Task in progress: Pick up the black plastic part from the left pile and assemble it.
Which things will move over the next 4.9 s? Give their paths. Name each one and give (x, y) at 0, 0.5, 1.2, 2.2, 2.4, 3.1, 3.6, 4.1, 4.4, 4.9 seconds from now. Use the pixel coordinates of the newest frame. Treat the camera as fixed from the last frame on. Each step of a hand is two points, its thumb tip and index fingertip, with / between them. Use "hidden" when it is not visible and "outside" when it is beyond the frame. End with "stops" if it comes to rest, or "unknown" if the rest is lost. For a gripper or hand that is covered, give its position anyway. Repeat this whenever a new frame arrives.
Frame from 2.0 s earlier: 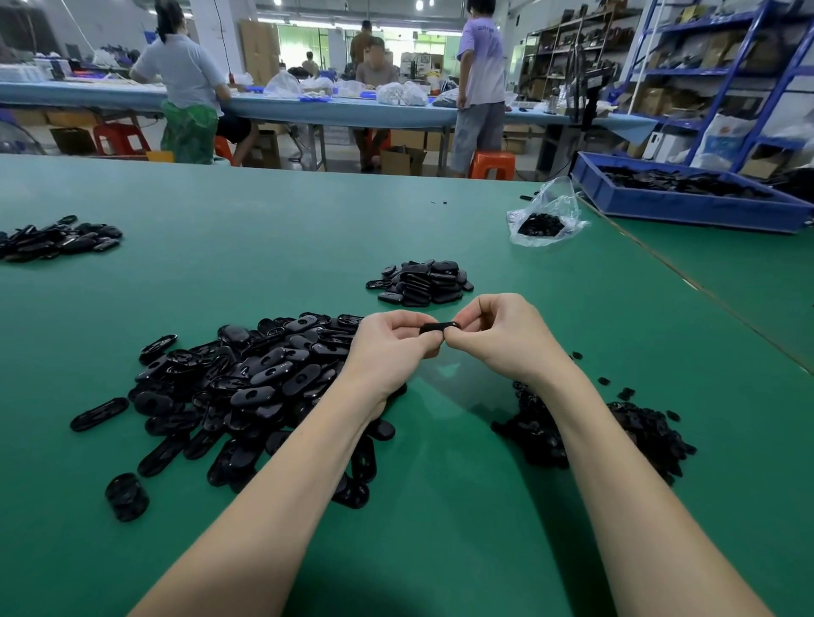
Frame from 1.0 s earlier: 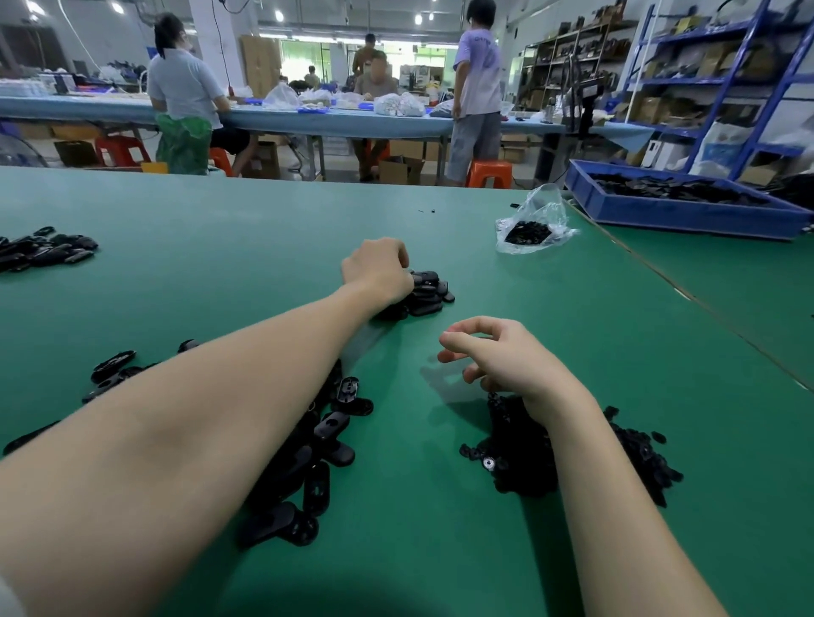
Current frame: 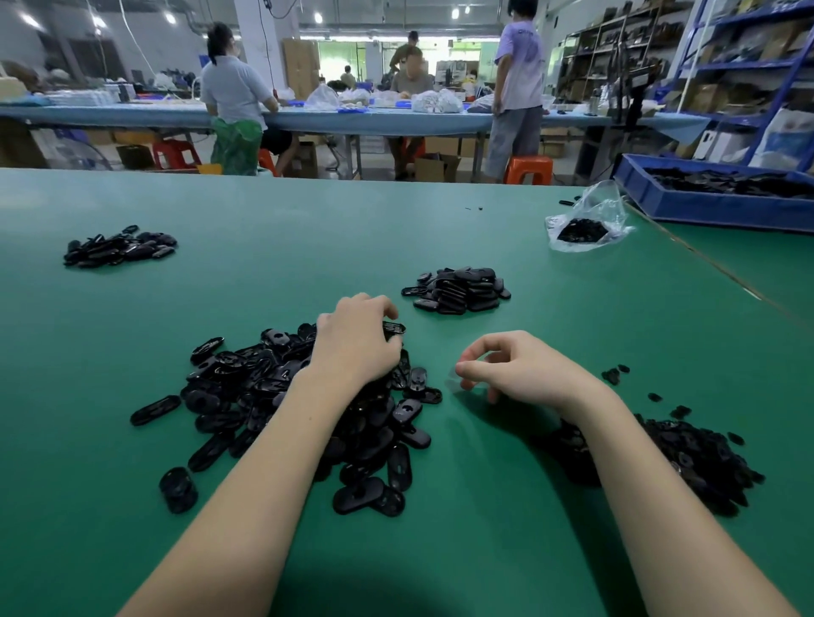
black oval plastic part: (393, 328) (429, 335) (491, 345) (498, 361) (492, 353) (502, 345) (503, 347) (501, 342) (495, 340) (490, 345)
small black plastic insert: hidden hidden hidden (536, 371) (518, 349) (506, 344) hidden hidden hidden hidden
left hand: (397, 332)/(394, 311) (392, 332)/(395, 331) (486, 340)/(492, 331) (488, 372)/(502, 346) (490, 367)/(496, 337) (492, 352)/(488, 332) (494, 358)/(493, 337) (493, 355)/(490, 332) (495, 352)/(496, 337) (489, 358)/(489, 343)
right hand: (455, 366)/(460, 371) (448, 368)/(451, 375) (511, 354)/(515, 362) (538, 369)/(538, 369) (519, 353)/(518, 349) (507, 347)/(508, 343) (507, 348)/(510, 345) (502, 341)/(515, 338) (495, 345)/(510, 345) (495, 351)/(506, 351)

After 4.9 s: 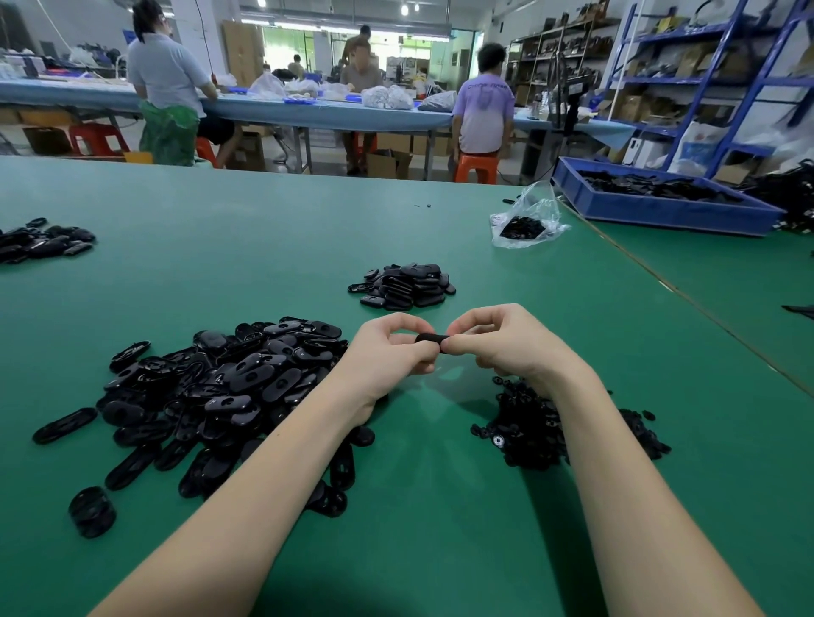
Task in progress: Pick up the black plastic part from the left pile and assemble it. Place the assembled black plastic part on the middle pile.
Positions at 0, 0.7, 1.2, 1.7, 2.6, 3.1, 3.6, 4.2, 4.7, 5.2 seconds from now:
black oval plastic part: (432, 340) (432, 343) (428, 330) (449, 307) (448, 298) stops
black oval plastic part: hidden hidden hidden hidden hidden hidden hidden hidden (359, 318) (451, 353)
left hand: (432, 352)/(432, 338) (437, 350)/(435, 340) (431, 339)/(431, 324) (453, 304)/(446, 287) (408, 318)/(401, 306) (345, 328)/(321, 308) (342, 331)/(333, 311) (339, 328)/(340, 329) (368, 308)/(372, 311) (449, 345)/(453, 333)
right hand: (438, 346)/(448, 345) (439, 350)/(453, 349) (439, 333)/(449, 329) (468, 321)/(467, 324) (439, 340)/(440, 348) (398, 356)/(396, 365) (393, 364)/(392, 373) (391, 366)/(392, 374) (406, 358)/(406, 364) (489, 350)/(487, 357)

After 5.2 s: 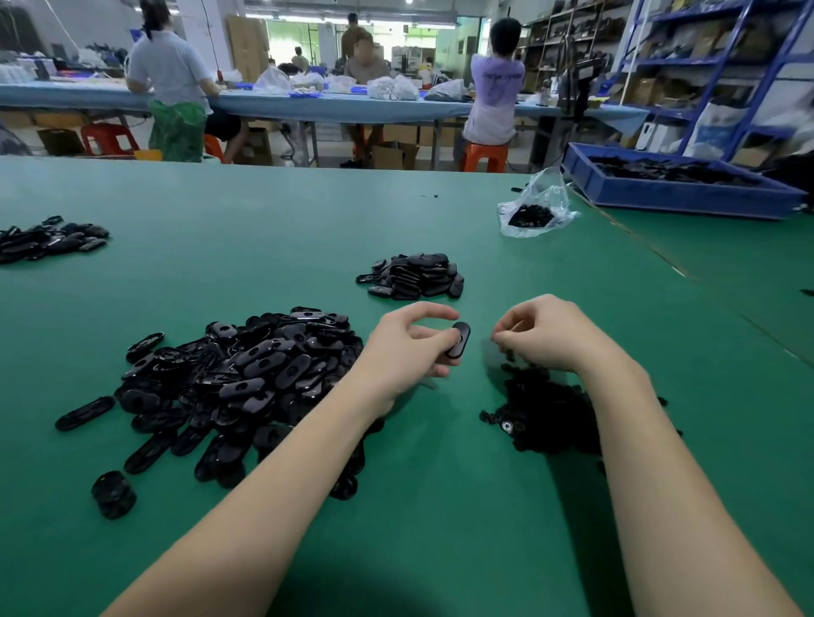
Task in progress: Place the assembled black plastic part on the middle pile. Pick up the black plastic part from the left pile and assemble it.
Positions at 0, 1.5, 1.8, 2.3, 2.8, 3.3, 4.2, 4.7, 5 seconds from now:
black oval plastic part: (458, 340) (448, 327) (450, 330) (443, 325) (437, 328) (436, 324) hidden hidden hidden
left hand: (456, 332)/(460, 320) (450, 325)/(434, 323) (445, 336)/(435, 324) (443, 334)/(444, 322) (438, 340)/(436, 326) (439, 333)/(438, 318) (414, 251)/(424, 244) (399, 261)/(401, 257) (361, 281)/(376, 285)
right hand: (497, 337)/(495, 344) (457, 330)/(461, 329) (453, 332)/(463, 327) (444, 330)/(457, 328) (446, 332)/(457, 333) (447, 327)/(456, 326) (452, 318)/(454, 328) (439, 330)/(443, 338) (416, 345)/(419, 352)

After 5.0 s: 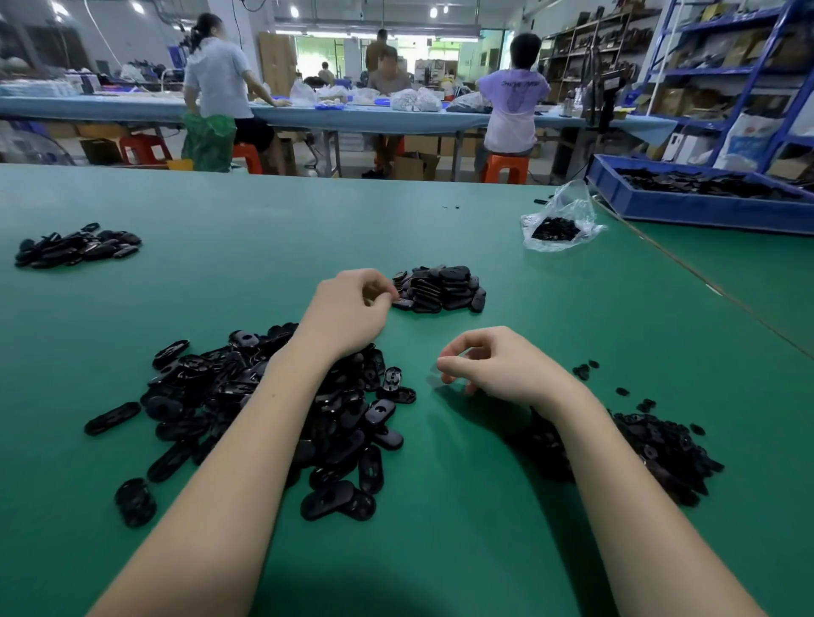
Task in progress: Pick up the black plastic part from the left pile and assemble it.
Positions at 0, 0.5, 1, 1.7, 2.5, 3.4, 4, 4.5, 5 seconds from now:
black oval plastic part: hidden hidden (337, 325) (433, 322) (462, 344) (462, 327) (463, 331) (457, 332) (452, 335)
left hand: (384, 294)/(398, 298) (325, 324)/(348, 323) (338, 322)/(350, 316) (432, 316)/(444, 303) (454, 354)/(463, 336) (456, 330)/(463, 313) (455, 333)/(463, 318) (455, 341)/(454, 328) (455, 350)/(453, 333)
right hand: (438, 361)/(441, 368) (414, 364)/(417, 371) (413, 365)/(414, 372) (493, 336)/(488, 348) (521, 366)/(517, 365) (472, 332)/(473, 330) (467, 326)/(481, 330) (463, 338)/(471, 340) (463, 342)/(475, 345)

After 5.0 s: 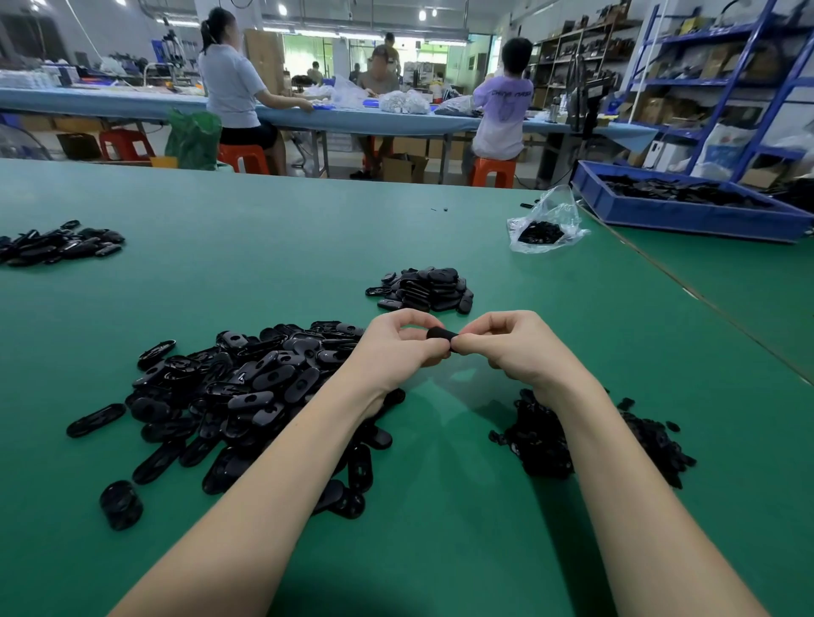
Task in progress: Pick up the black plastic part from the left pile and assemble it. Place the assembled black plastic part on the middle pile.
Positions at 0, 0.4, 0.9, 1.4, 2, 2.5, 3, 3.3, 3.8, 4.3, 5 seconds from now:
black oval plastic part: hidden hidden hidden hidden hidden hidden (359, 327) (357, 325) (423, 329) (466, 364) (467, 365)
left hand: (444, 350)/(442, 334) (449, 350)/(444, 334) (446, 339)/(451, 327) (443, 307)/(435, 295) (411, 325)/(418, 323) (347, 327)/(355, 317) (348, 331)/(359, 322) (361, 329)/(355, 324) (438, 338)/(426, 320) (465, 352)/(467, 349) (460, 356)/(459, 351)
right hand: (451, 342)/(463, 345) (451, 346)/(467, 347) (470, 320)/(475, 321) (481, 327)/(481, 331) (453, 340)/(454, 345) (430, 352)/(431, 356) (431, 352)/(430, 357) (434, 352)/(433, 357) (480, 339)/(483, 344) (553, 355)/(541, 353) (502, 356)/(502, 361)

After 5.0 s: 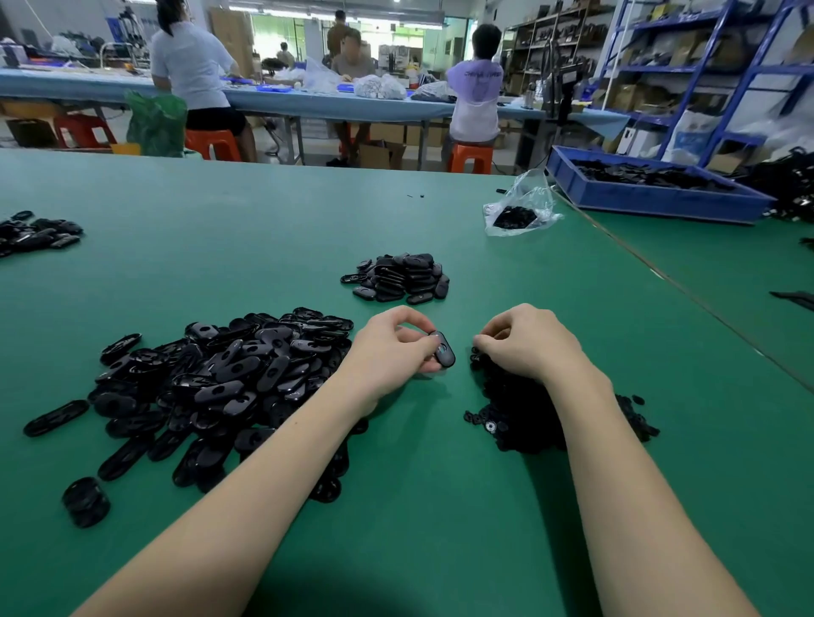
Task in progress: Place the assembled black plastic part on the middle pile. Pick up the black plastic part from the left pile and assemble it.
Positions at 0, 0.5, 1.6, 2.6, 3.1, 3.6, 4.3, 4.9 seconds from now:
black oval plastic part: (441, 349) (443, 342) (435, 326) (428, 324) (427, 329) (420, 325) (425, 324) hidden
left hand: (434, 340)/(433, 336) (431, 337)/(425, 330) (434, 340)/(434, 318) (431, 337)/(426, 320) (425, 341)/(423, 324) (424, 334)/(421, 323) (420, 335)/(419, 323) (414, 293)/(409, 285)
right hand: (476, 339)/(476, 344) (474, 341)/(477, 332) (437, 329)/(448, 327) (432, 326)/(442, 331) (433, 332)/(442, 333) (429, 329)/(441, 331) (436, 317)/(444, 317) (442, 325)/(444, 327)

